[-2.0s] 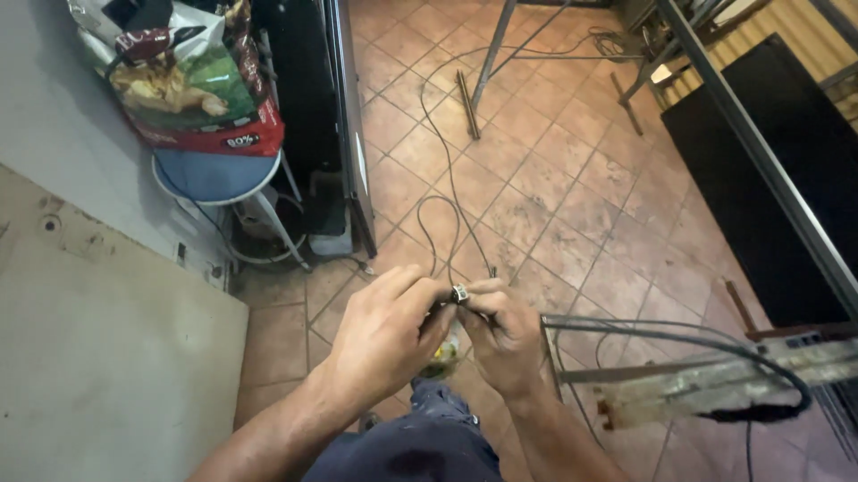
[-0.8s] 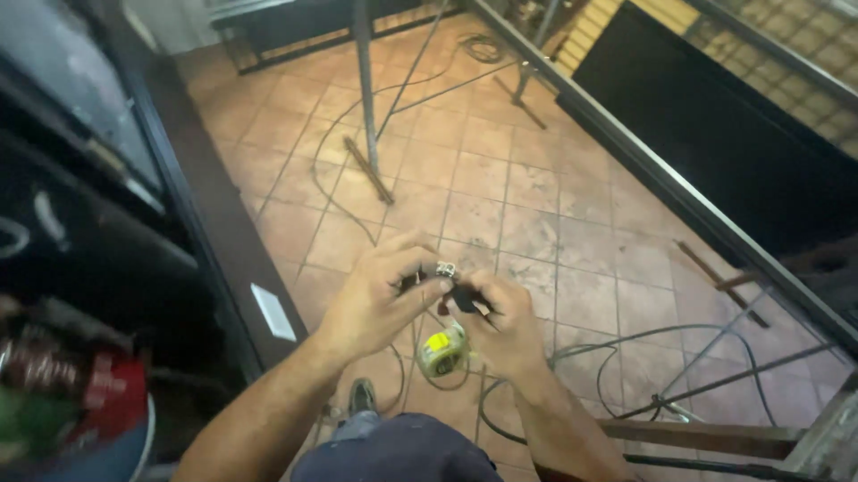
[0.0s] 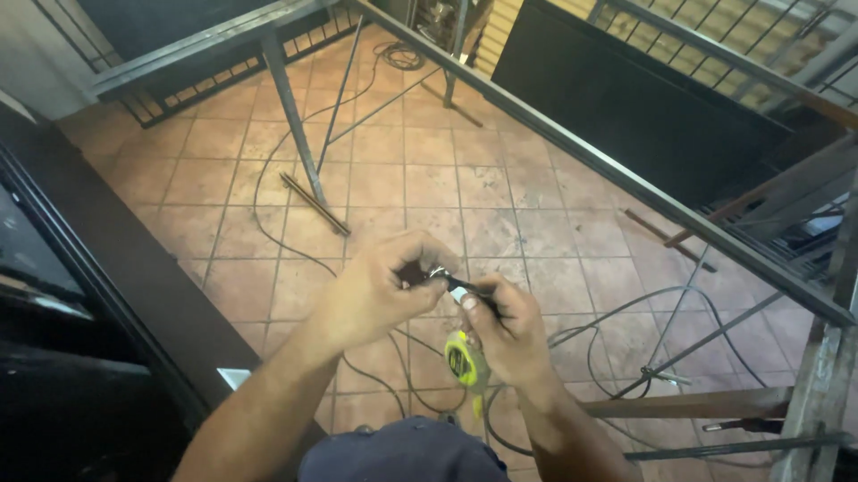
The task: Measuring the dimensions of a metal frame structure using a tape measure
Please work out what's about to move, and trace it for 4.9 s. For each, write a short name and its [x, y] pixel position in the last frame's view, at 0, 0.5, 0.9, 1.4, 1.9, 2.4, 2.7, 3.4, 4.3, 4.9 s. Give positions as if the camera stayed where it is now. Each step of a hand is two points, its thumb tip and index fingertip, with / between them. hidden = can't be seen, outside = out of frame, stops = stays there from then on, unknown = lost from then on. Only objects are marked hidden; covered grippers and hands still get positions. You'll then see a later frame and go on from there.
yellow tape measure: [464, 361] [497, 346] [490, 333] [448, 353] [455, 350] [474, 335] [487, 365] [498, 343] [495, 350] [485, 324]
left hand: [448, 288]/[451, 266] [493, 290]/[498, 261] [501, 289]/[490, 295] [492, 296]/[490, 302] [488, 307]/[492, 300] [491, 294]/[478, 299] [483, 299]/[512, 238] [503, 308]/[496, 305] [499, 301]/[497, 290] [499, 300]/[479, 296]
right hand: [467, 298]/[460, 300] [494, 295]/[494, 293] [497, 320]/[511, 277] [526, 297]/[530, 298] [495, 297]/[502, 287] [491, 308]/[497, 306] [499, 320]/[491, 312] [513, 304]/[514, 311] [500, 305]/[500, 308] [510, 306]/[505, 299]

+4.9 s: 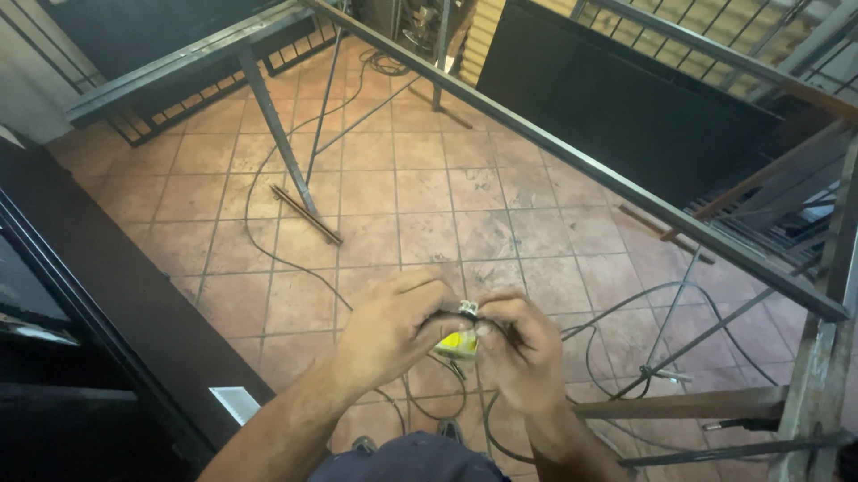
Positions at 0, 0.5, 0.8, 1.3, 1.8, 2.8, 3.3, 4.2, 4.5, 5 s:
yellow tape measure: [457, 344] [464, 370] [457, 342] [405, 399] [366, 329] [485, 151] [486, 135] [491, 91] [493, 81] [492, 75]
left hand: [470, 318]/[451, 315] [473, 327]/[465, 316] [470, 329]/[463, 320] [409, 338]/[415, 321] [373, 261]/[369, 255] [486, 146]/[482, 135] [456, 50]/[457, 59] [470, 3]/[471, 13] [473, 5]/[473, 11] [474, 1]/[473, 5]
right hand: [482, 325]/[479, 316] [486, 326]/[489, 312] [467, 325]/[468, 308] [414, 335]/[426, 342] [382, 309]/[387, 290] [485, 133]/[482, 139] [489, 137]/[489, 141] [501, 110]/[494, 116] [499, 89]/[497, 93] [500, 82]/[496, 86]

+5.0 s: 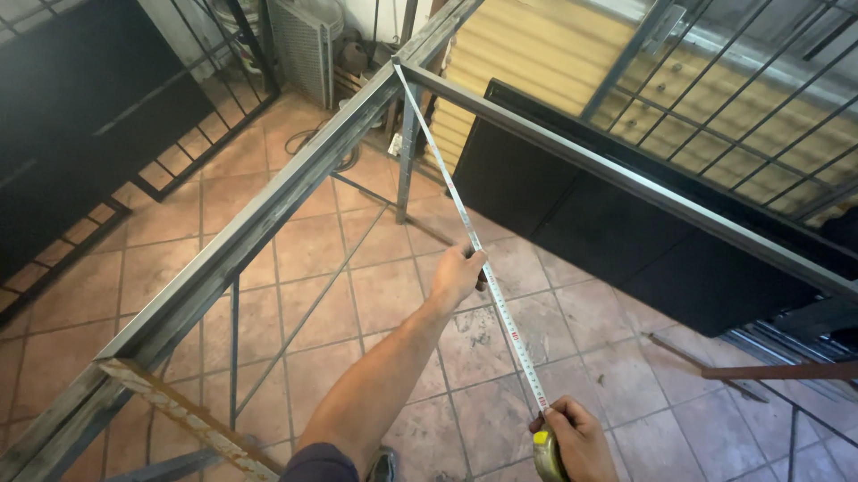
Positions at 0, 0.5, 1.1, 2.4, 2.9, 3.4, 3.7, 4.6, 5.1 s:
yellow tape measure: [547, 455] [544, 453] [565, 470] outside outside outside outside outside outside
left hand: [481, 255]/[481, 267] [480, 252]/[483, 262] [500, 266]/[494, 286] outside outside outside outside outside outside
right hand: [548, 410]/[543, 426] [547, 408]/[540, 423] [571, 430]/[565, 440] outside outside outside outside outside outside

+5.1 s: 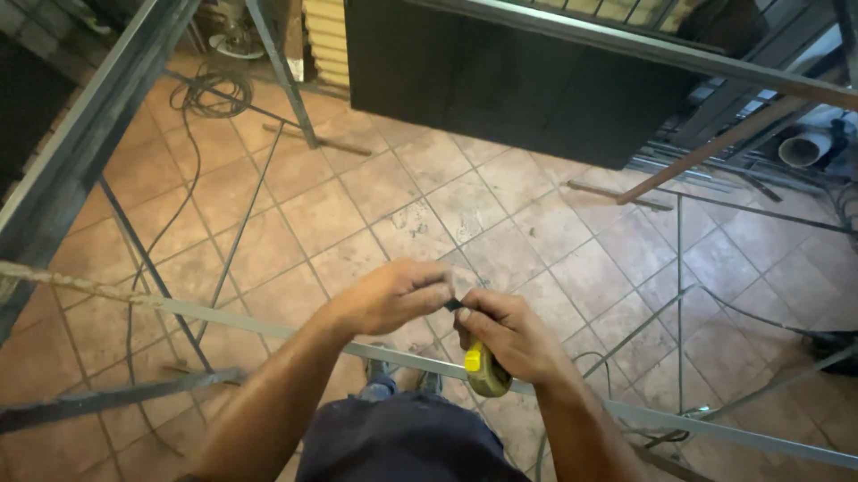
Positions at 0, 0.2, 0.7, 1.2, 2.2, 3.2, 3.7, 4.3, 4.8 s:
yellow tape measure: [484, 371] [482, 355] [513, 389] [508, 381] [435, 273] [442, 257] [457, 265] [609, 390] outside
left hand: [450, 288]/[451, 298] [453, 301]/[451, 277] [386, 235]/[384, 247] [386, 214]/[396, 233] [321, 88]/[338, 107] [317, 80]/[333, 96] [338, 92]/[342, 116] [529, 359]/[519, 356] outside
right hand: [459, 313]/[454, 326] [460, 305]/[453, 315] [487, 340]/[484, 338] [489, 341]/[494, 350] unknown

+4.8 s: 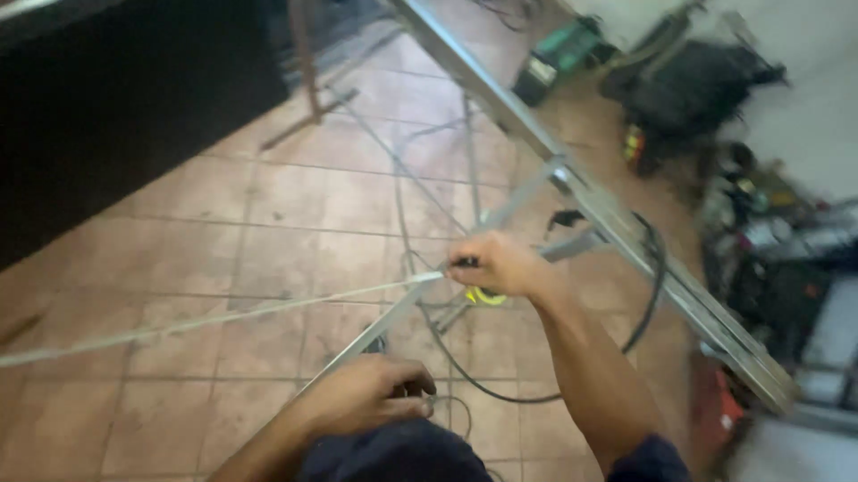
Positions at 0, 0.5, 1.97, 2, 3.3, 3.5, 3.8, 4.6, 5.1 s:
yellow tape measure: [487, 291] [583, 205] [596, 173] [596, 174] [462, 285] [441, 283] [455, 276] [413, 269] [390, 328]
left hand: [428, 411]/[428, 398] [520, 314]/[512, 305] [550, 212]/[552, 213] [550, 212]/[553, 213] [206, 273]/[216, 255] [263, 252]/[273, 235] [234, 230]/[240, 209] [363, 212]/[356, 200] [376, 294]/[390, 300]
right hand: [453, 276]/[453, 274] [552, 190]/[555, 187] [571, 165]/[567, 164] [570, 164]/[567, 164] [438, 265]/[438, 262] [412, 263]/[420, 262] [422, 251]/[425, 259] [393, 235]/[396, 242] [369, 107]/[357, 114]

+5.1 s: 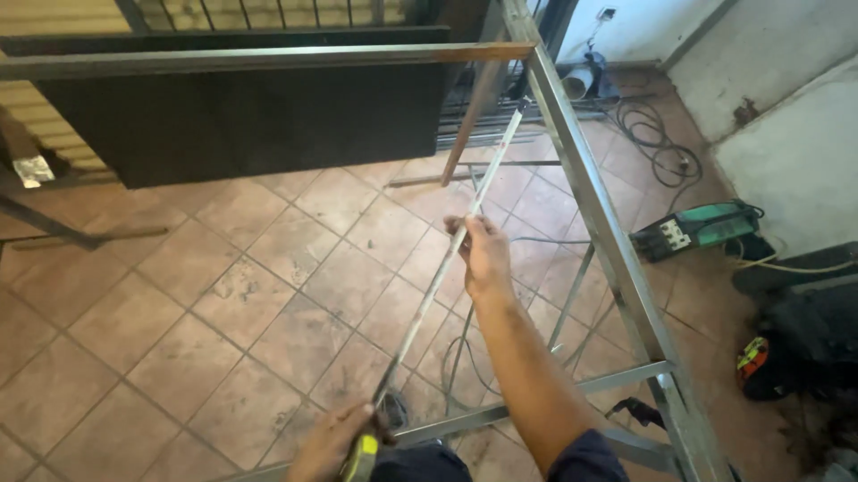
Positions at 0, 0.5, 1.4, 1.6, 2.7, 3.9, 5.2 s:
yellow tape measure: [361, 458] [375, 407] [377, 390] [378, 391] [341, 412] outside outside
left hand: [372, 406]/[383, 418] [384, 360]/[397, 376] [377, 353]/[390, 368] [378, 353]/[389, 367] [341, 369]/[352, 376] outside outside
right hand: [463, 225]/[448, 226] [426, 268]/[414, 272] [465, 182]/[458, 186] [463, 184]/[456, 187] [465, 195]/[464, 214] outside outside

